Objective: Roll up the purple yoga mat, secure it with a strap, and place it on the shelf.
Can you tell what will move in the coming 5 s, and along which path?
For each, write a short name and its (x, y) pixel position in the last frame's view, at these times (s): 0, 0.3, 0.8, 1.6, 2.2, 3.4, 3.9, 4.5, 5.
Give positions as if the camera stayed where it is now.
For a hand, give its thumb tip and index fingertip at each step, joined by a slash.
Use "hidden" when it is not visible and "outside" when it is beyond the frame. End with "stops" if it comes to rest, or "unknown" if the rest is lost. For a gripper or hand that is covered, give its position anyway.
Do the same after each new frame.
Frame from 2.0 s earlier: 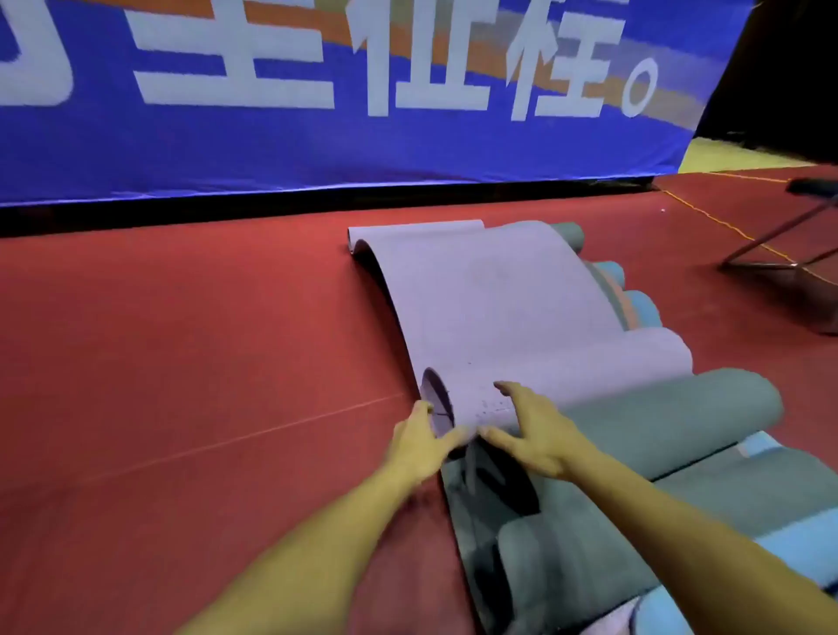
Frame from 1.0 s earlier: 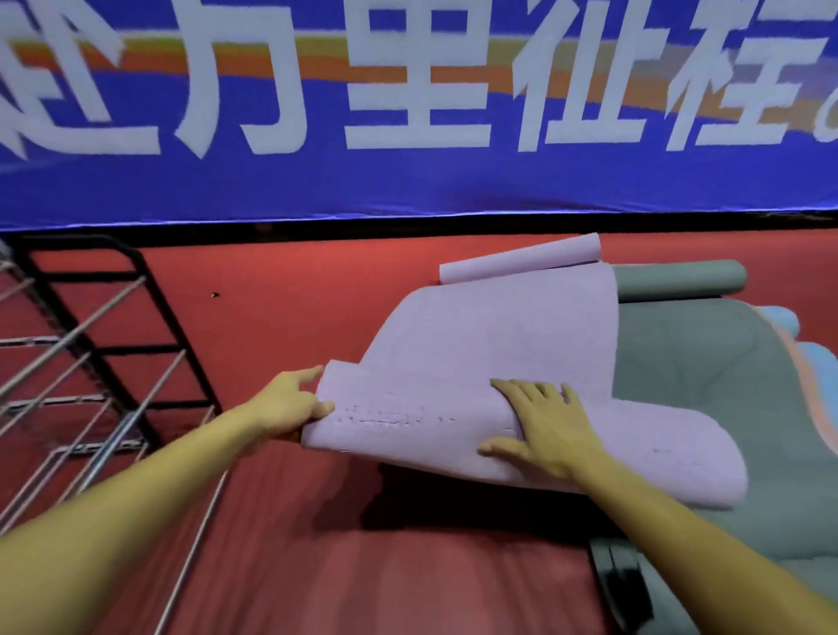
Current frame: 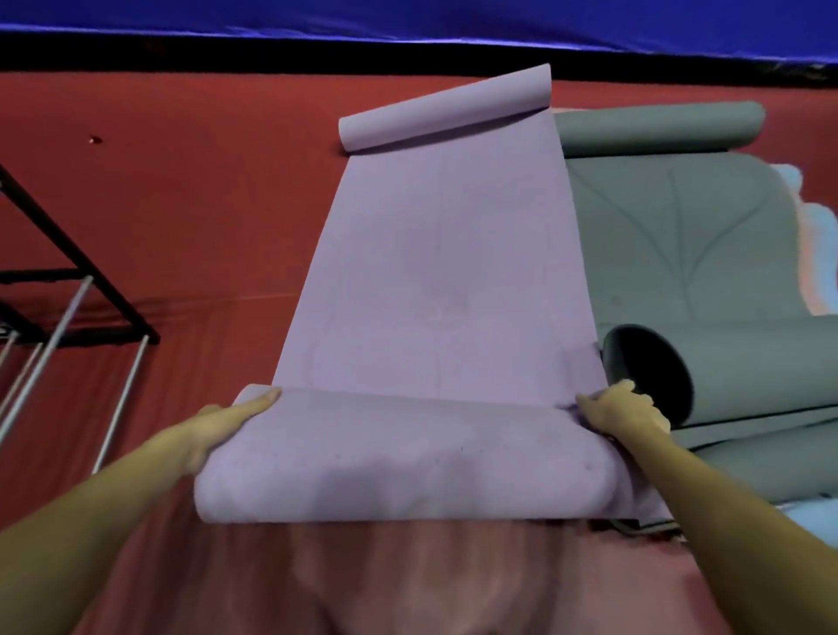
purple yoga mat: (443, 327) (440, 330) (435, 331) (340, 356) (338, 386) (350, 502) stops
left hand: (284, 400)/(253, 428) (281, 409)/(260, 415) (261, 391)/(248, 416) (185, 433)/(144, 422) (326, 577)/(306, 478) outside outside outside outside
right hand: (578, 391)/(628, 399) (590, 406)/(622, 423) (584, 374)/(598, 374) (494, 342)/(520, 330) (396, 492)/(411, 431) outside outside outside outside

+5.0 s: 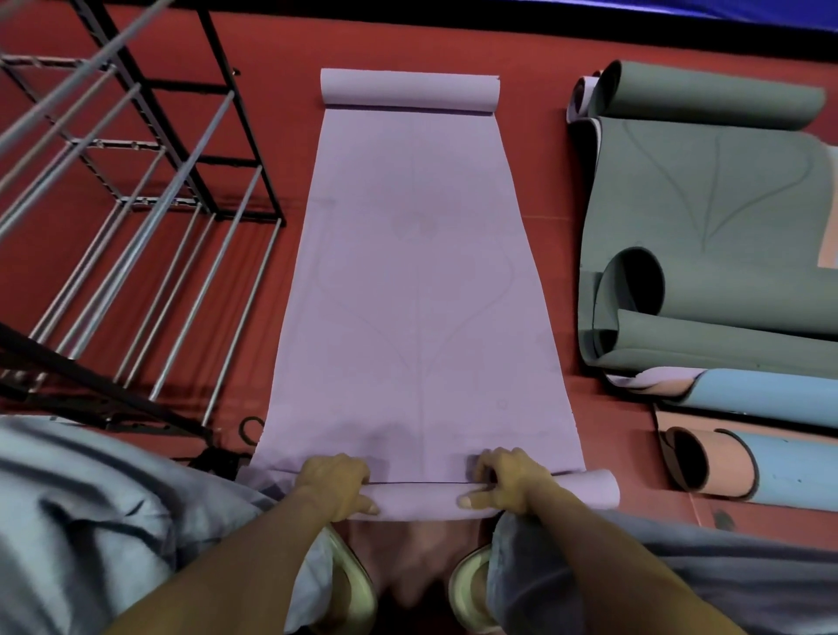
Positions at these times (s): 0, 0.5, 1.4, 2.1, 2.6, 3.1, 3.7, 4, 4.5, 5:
purple yoga mat: (418, 314) (416, 311) (415, 299) (417, 293) (415, 287) (416, 282) (415, 278) (417, 277) (415, 270) (416, 266)
left hand: (379, 506)/(362, 483) (379, 490)/(362, 470) (371, 472)/(359, 456) (370, 460)/(363, 440) (371, 442)/(360, 425) (364, 436)/(361, 414) (363, 419)/(345, 404) (363, 443)/(351, 414) (354, 414)/(348, 393) (356, 396)/(351, 387)
right hand: (463, 503)/(482, 482) (480, 494)/(483, 469) (480, 482)/(478, 453) (477, 447)/(475, 437) (469, 449)/(470, 427) (466, 442)/(476, 426) (473, 428)/(486, 416) (473, 422)/(484, 409) (475, 423)/(487, 397) (474, 399)/(485, 383)

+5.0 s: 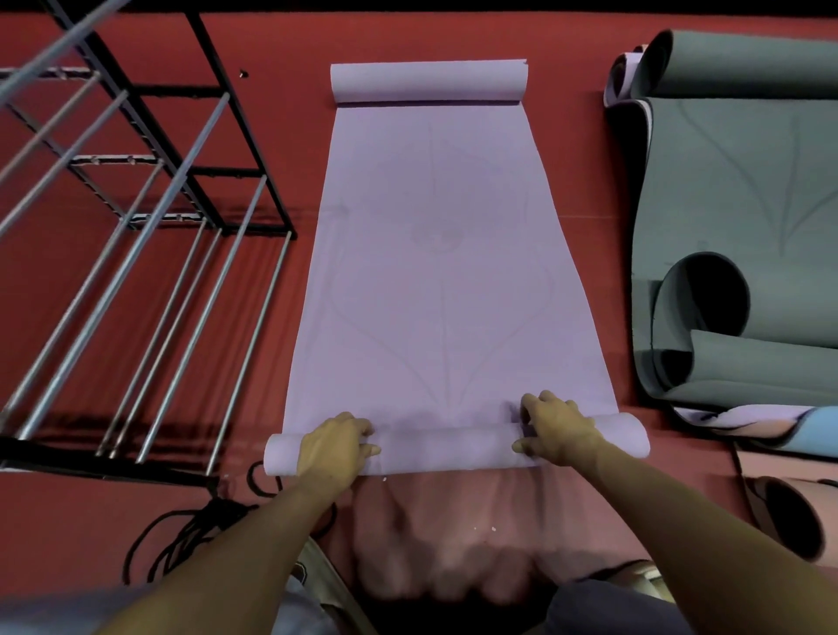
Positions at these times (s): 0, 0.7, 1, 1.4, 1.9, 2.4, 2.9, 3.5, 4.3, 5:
purple yoga mat: (443, 285) (443, 278) (440, 276) (439, 274) (434, 268) (440, 265) (460, 286) (460, 274) stops
left hand: (377, 440)/(371, 427) (377, 439)/(363, 412) (356, 442)/(373, 404) (329, 456)/(350, 409) (338, 460)/(342, 408) (337, 426)/(331, 390) (329, 438)/(338, 398) (333, 399)/(336, 380) (350, 414)/(345, 376) (390, 421)/(386, 376)
right hand: (515, 443)/(528, 422) (524, 435)/(530, 409) (522, 419)/(525, 397) (523, 416)/(527, 397) (532, 426)/(539, 379) (552, 416)/(542, 375) (552, 452)/(557, 419) (557, 416)/(565, 393) (553, 413)/(561, 379) (548, 428)/(550, 391)

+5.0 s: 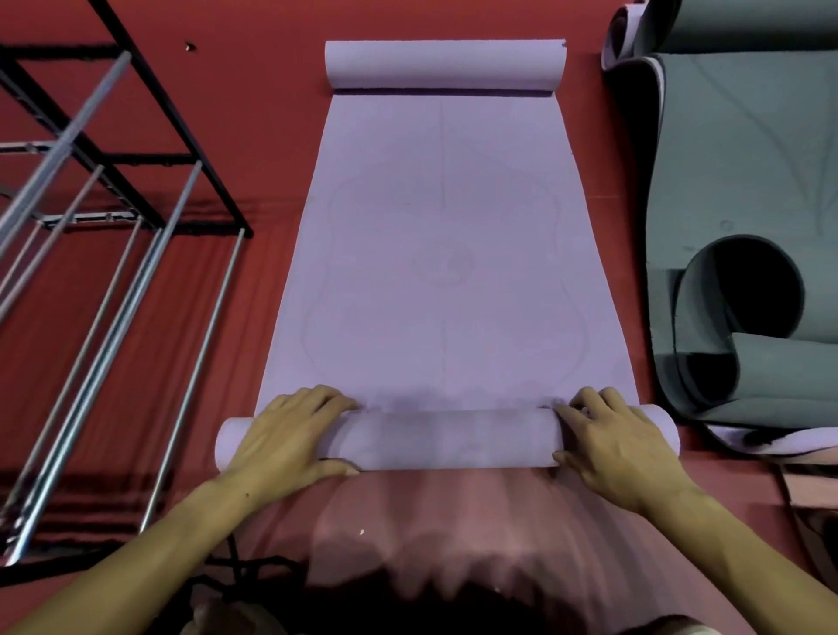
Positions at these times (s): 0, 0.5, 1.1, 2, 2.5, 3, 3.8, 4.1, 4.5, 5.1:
purple yoga mat: (445, 275) (445, 267) (445, 264) (448, 277) (449, 285) (448, 276) (451, 271) (449, 266) (450, 259) (450, 254)
left hand: (362, 468)/(357, 407) (359, 447)/(355, 413) (349, 462)/(352, 397) (362, 462)/(373, 404) (362, 469)/(363, 404) (360, 428)/(366, 392) (351, 438)/(373, 382) (345, 433)/(353, 385) (349, 419)/(353, 374) (352, 417)/(357, 377)
right hand: (559, 462)/(559, 414) (536, 453)/(552, 417) (528, 436)/(538, 394) (539, 454)/(555, 405) (544, 454)/(555, 407) (535, 413)/(539, 379) (536, 437)/(542, 381) (534, 415)/(547, 368) (532, 409)/(542, 356) (543, 413)/(554, 347)

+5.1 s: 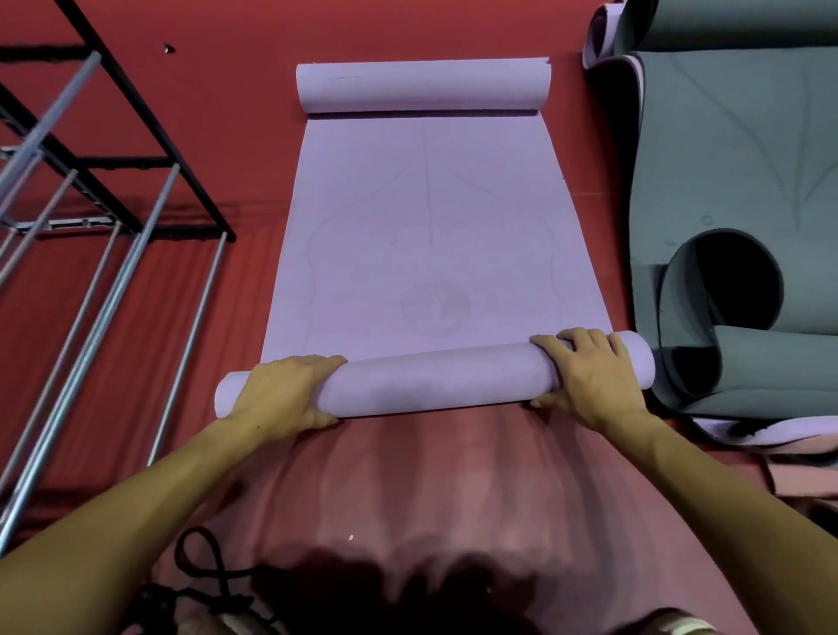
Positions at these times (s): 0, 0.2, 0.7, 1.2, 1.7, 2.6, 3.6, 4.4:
purple yoga mat: (433, 254) (431, 269) (433, 297) (431, 290) (431, 283) (431, 268) (437, 300) (436, 285)
left hand: (338, 421)/(342, 380) (327, 442)/(335, 400) (323, 486)/(342, 422) (337, 473)/(335, 407) (327, 443)/(338, 399) (336, 446)/(335, 375) (339, 467)/(352, 389) (341, 443)/(329, 377)
right hand: (531, 411)/(540, 345) (528, 432)/(553, 369) (536, 464)/(551, 406) (531, 445)/(552, 396) (531, 414)/(541, 378) (513, 429)/(532, 360) (528, 453)/(543, 392) (507, 415)/(533, 364)

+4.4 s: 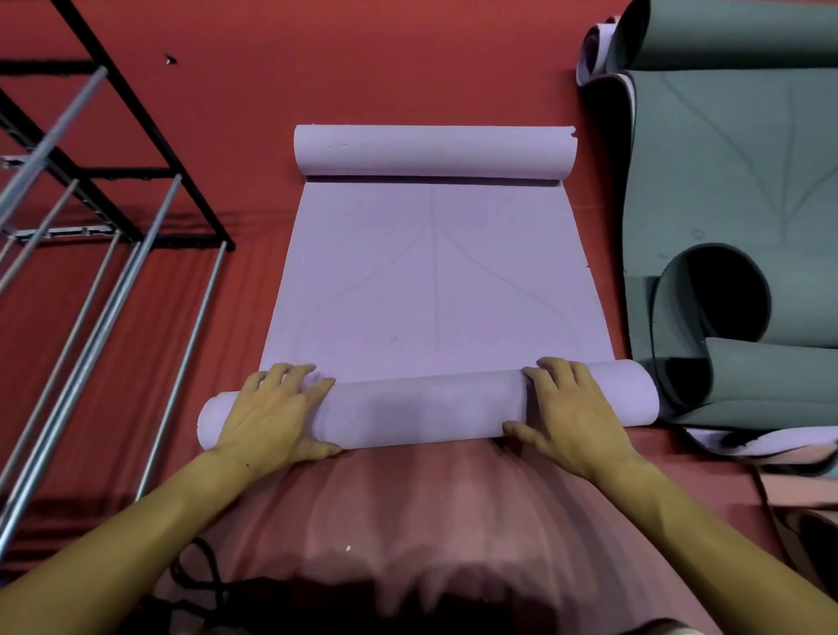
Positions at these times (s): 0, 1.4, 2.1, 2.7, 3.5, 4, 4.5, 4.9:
purple yoga mat: (435, 296) (435, 281) (443, 331) (443, 322) (442, 309) (440, 301) (441, 321) (440, 358)
left hand: (340, 453)/(328, 387) (319, 428)/(330, 357) (325, 480)/(349, 410) (329, 463)/(347, 394) (347, 438)/(346, 395) (343, 449)/(344, 367) (341, 470)/(343, 406) (329, 512)/(350, 441)
right hand: (505, 425)/(530, 375) (521, 409)/(524, 343) (548, 468)/(544, 415) (523, 431)/(525, 379) (505, 430)/(524, 367) (525, 428)/(526, 356) (526, 444)/(530, 377) (524, 498)/(527, 422)

